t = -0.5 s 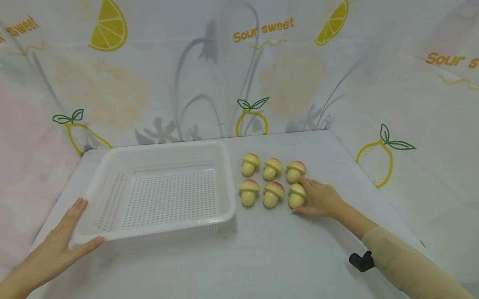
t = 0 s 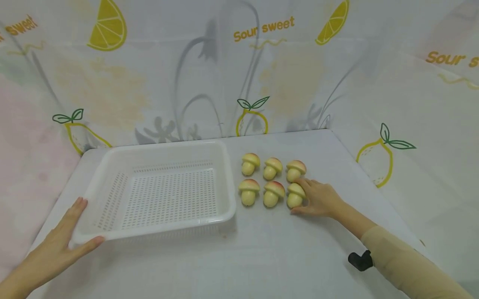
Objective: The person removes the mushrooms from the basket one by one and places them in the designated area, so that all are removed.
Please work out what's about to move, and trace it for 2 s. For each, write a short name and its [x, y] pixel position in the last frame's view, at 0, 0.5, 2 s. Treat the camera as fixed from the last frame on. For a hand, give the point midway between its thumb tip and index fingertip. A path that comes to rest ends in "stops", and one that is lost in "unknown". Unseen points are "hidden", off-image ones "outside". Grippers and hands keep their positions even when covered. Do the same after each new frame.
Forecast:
right hand: [289, 198] [289, 198] [255, 148]

